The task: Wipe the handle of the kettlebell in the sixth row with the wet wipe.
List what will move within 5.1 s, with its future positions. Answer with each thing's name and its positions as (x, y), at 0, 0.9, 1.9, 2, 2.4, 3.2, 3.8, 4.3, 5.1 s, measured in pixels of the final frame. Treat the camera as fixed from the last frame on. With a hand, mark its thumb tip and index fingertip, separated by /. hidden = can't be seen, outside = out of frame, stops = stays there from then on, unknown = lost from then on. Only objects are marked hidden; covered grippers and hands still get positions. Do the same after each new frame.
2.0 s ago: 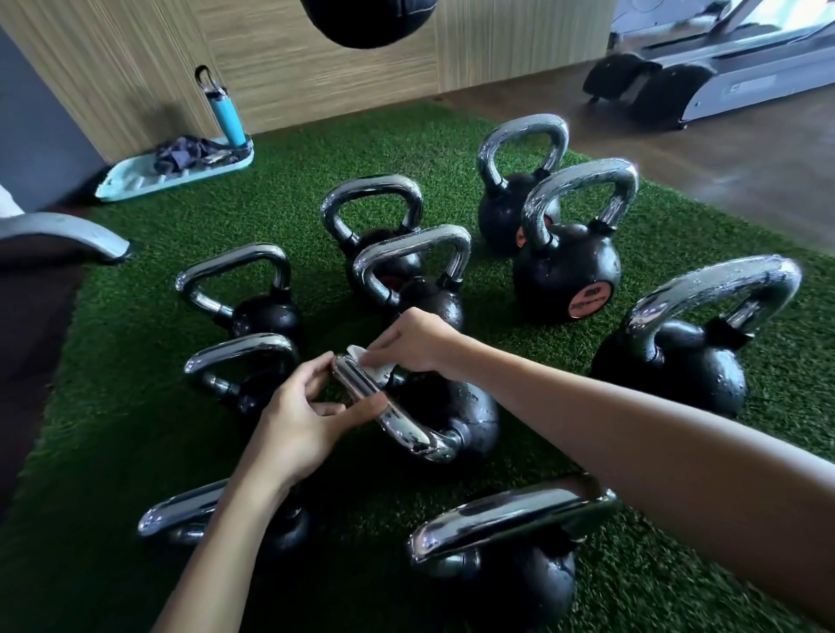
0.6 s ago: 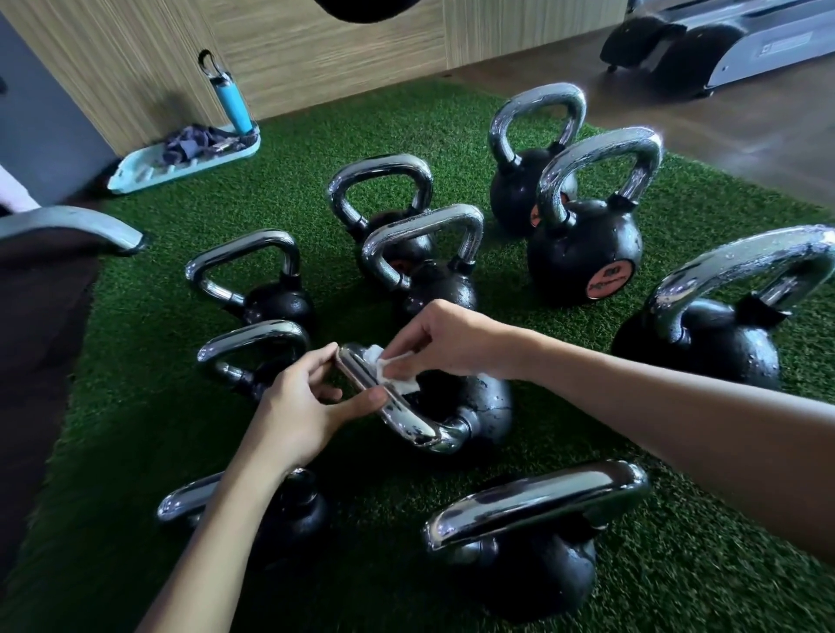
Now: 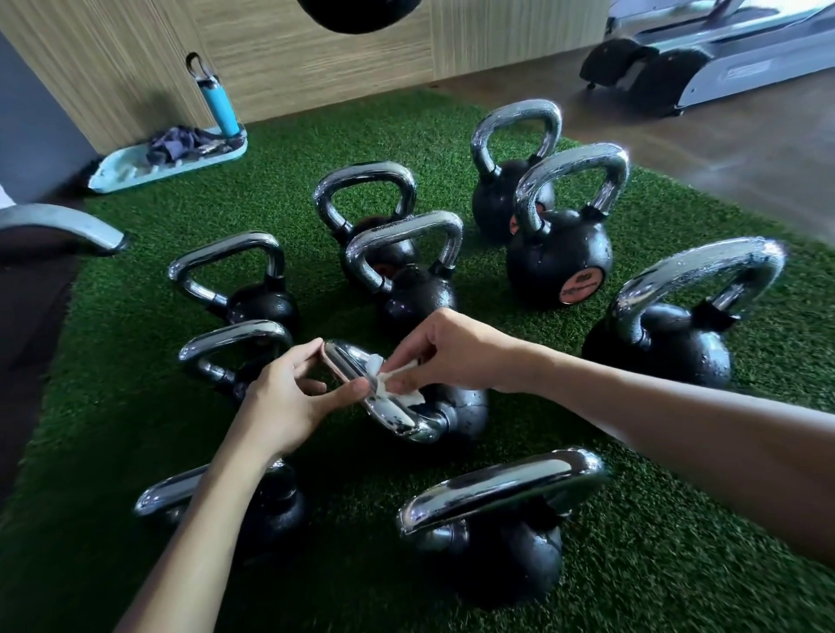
white wet wipe: (391, 386) (429, 409) (426, 416) (426, 413) (402, 420) (370, 380) (363, 364) (371, 364) (512, 339)
black kettlebell with chrome handle: (424, 398) (420, 399) (418, 404) (419, 405) (419, 404) (420, 408) (418, 404) (419, 403) (457, 371)
left hand: (367, 381)/(324, 327) (362, 387)/(322, 332) (357, 393)/(318, 336) (358, 392)/(319, 335) (360, 394)/(318, 334) (361, 396)/(321, 335) (360, 391)/(322, 335) (363, 390)/(322, 333) (443, 314)/(428, 292)
right hand: (381, 390)/(379, 378) (438, 409)/(433, 402) (431, 411)/(416, 410) (430, 407)/(414, 404) (406, 405)/(388, 413) (371, 384)/(365, 371) (359, 364)/(357, 355) (374, 366)/(370, 353) (489, 382)/(502, 354)

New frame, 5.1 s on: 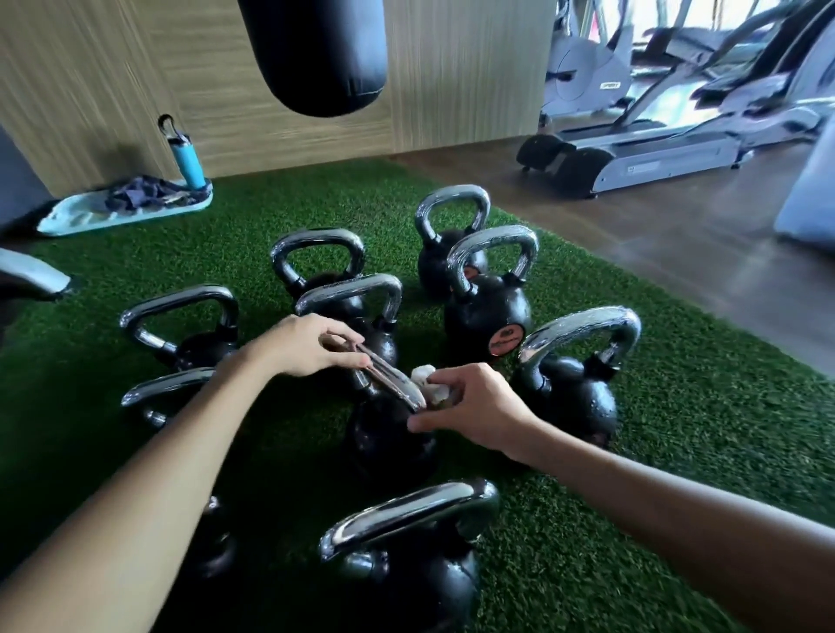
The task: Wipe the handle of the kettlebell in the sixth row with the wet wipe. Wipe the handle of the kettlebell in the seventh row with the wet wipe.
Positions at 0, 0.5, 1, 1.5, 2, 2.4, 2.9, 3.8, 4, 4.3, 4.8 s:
white wet wipe: (429, 385) (443, 363) (434, 340) (411, 303) (362, 282) (364, 291) (361, 260) (369, 265) (365, 269) (371, 274) (351, 280)
black kettlebell with chrome handle: (355, 324) (355, 324) (355, 324) (355, 324) (353, 328) (349, 328) (352, 325) (358, 324) (359, 325) (353, 324) (338, 325)
left hand: (373, 363)/(364, 344) (360, 366)/(339, 361) (363, 367)/(326, 373) (317, 317)/(314, 309) (330, 288)/(324, 268) (332, 291)/(321, 281) (330, 292)/(320, 285) (360, 288)/(351, 277) (356, 289)/(349, 283) (336, 299)/(332, 286) (304, 311)/(302, 297)
right hand: (408, 422)/(423, 398) (430, 398)/(438, 357) (432, 374)/(429, 338) (418, 286)/(421, 277) (369, 257)/(363, 255) (352, 267)/(354, 265) (367, 255)/(359, 246) (365, 268)/(369, 266) (362, 271)/(366, 267) (373, 279)/(374, 269) (353, 286)/(356, 275)

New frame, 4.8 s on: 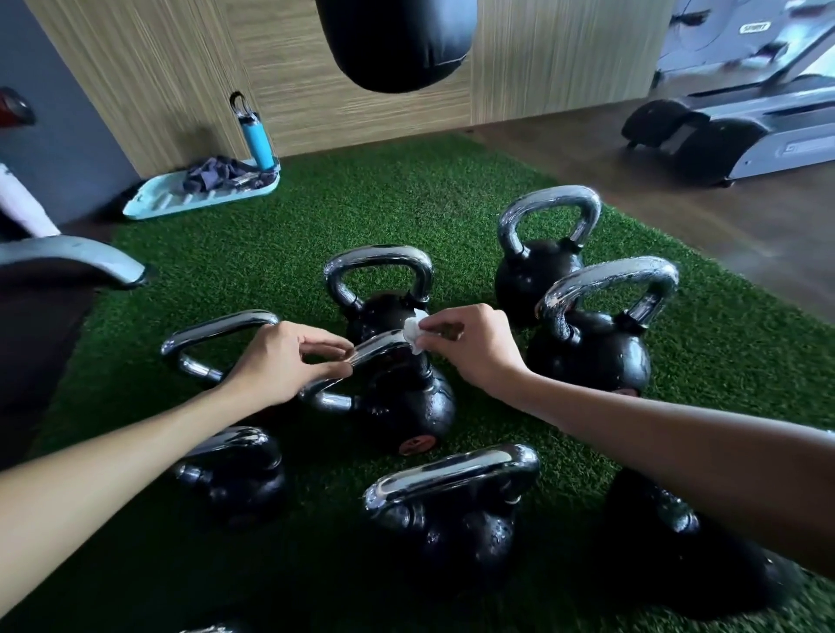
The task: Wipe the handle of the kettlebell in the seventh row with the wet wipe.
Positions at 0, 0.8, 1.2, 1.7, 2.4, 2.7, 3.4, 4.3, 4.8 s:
white wet wipe: (415, 330) (428, 344) (477, 332) (412, 291) (409, 328) (390, 335) (356, 341) (375, 358) (394, 342)
black kettlebell with chrome handle: (395, 394) (397, 391) (419, 384) (416, 388) (416, 390) (416, 388) (416, 388) (413, 383) (420, 380)
left hand: (354, 373)/(353, 349) (352, 362)/(342, 347) (411, 340)/(405, 322) (419, 305)/(414, 277) (411, 321)/(406, 314) (392, 330)/(389, 315) (354, 338)/(350, 331) (373, 358)/(363, 357) (388, 344)/(375, 342)
right hand: (417, 341)/(422, 323) (428, 355)/(434, 340) (472, 332)/(479, 330) (417, 299)/(424, 297) (438, 332)/(427, 311) (428, 339)/(414, 311) (435, 334)/(437, 326) (432, 330)/(442, 317) (438, 346)/(445, 338)

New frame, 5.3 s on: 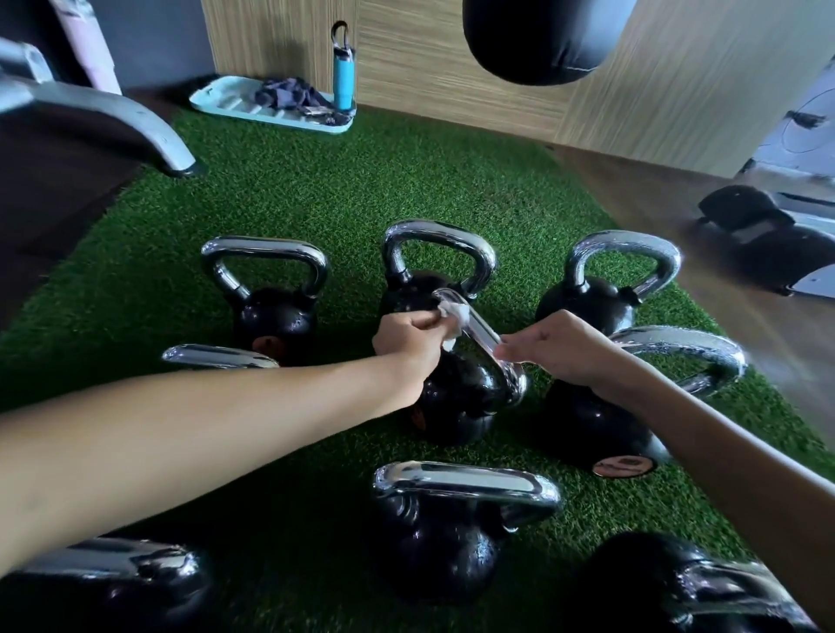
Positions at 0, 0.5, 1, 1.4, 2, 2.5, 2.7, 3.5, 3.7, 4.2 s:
white wet wipe: (453, 318) (495, 363) (504, 404) (492, 381) (537, 343) (557, 336) (546, 335) (439, 326) (429, 304) (408, 288)
black kettlebell with chrome handle: (458, 375) (470, 377) (471, 373) (473, 379) (477, 380) (477, 382) (474, 383) (456, 380) (453, 378) (447, 376)
left hand: (457, 316)/(440, 313) (499, 360)/(484, 353) (503, 408)/(488, 392) (491, 387)/(482, 374) (508, 326)/(472, 307) (527, 352)/(446, 290) (513, 352)/(439, 292) (446, 349)/(420, 299) (440, 348)/(416, 298) (430, 348)/(417, 305)
right hand: (490, 350)/(504, 362) (511, 350)/(502, 362) (509, 346)/(511, 365) (509, 358)/(509, 328) (542, 340)/(546, 312) (555, 330)/(562, 318) (547, 330)/(554, 319) (437, 323)/(442, 323) (425, 294)/(423, 298) (401, 295)/(405, 279)

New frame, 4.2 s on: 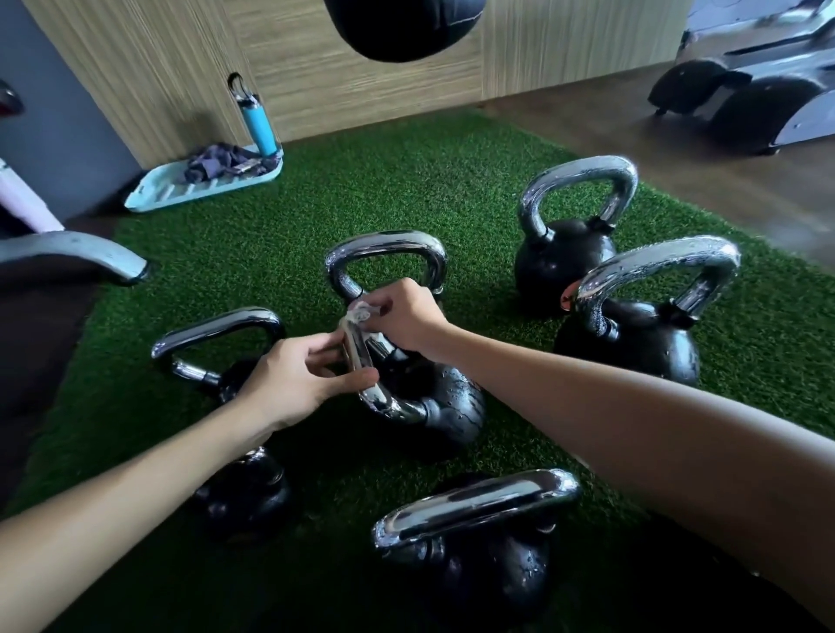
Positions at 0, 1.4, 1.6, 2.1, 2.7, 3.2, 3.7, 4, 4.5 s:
white wet wipe: (360, 315) (403, 388) (405, 406) (384, 399) (367, 365) (363, 342) (366, 347) (407, 335) (452, 296)
black kettlebell with chrome handle: (423, 394) (418, 400) (417, 400) (417, 403) (417, 405) (416, 402) (415, 404) (424, 391) (448, 388)
left hand: (385, 377)/(367, 332) (376, 412)/(351, 339) (379, 420)/(348, 345) (374, 421)/(343, 345) (369, 422)/(346, 343) (374, 419)/(357, 344) (373, 420)/(343, 344) (411, 378)/(357, 325) (466, 387)/(429, 311)
right hand: (355, 325)/(355, 306) (401, 407)/(395, 386) (412, 413)/(389, 400) (387, 412)/(380, 399) (355, 368)/(361, 353) (354, 336)/(360, 331) (358, 343)/(368, 338) (402, 332)/(409, 322) (451, 304)/(445, 285)

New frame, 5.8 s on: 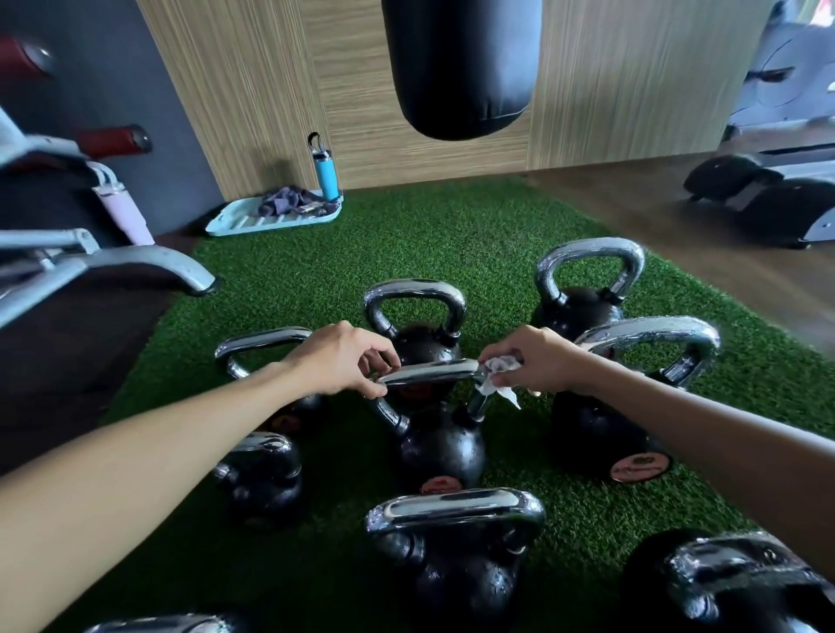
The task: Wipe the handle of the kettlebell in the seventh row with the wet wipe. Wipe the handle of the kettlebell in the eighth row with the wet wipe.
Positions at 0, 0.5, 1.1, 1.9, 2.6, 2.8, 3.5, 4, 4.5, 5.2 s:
white wet wipe: (497, 377) (481, 313) (437, 273) (432, 285) (459, 325) (456, 326) (448, 280) (404, 261) (405, 280) (389, 287)
left hand: (387, 396)/(398, 370) (379, 320)/(373, 307) (421, 283)/(418, 265) (411, 293)/(410, 282) (395, 299)/(393, 298) (395, 296)/(392, 297) (432, 293)/(430, 263) (404, 266)/(402, 261) (399, 269)/(385, 294) (399, 275)/(388, 281)
right hand: (488, 385)/(481, 372) (480, 312)/(476, 295) (434, 271)/(430, 261) (431, 282)/(424, 276) (454, 327)/(457, 315) (454, 325)/(459, 322) (446, 278)/(459, 270) (422, 267)/(423, 264) (425, 288)/(423, 273) (424, 289)/(424, 274)

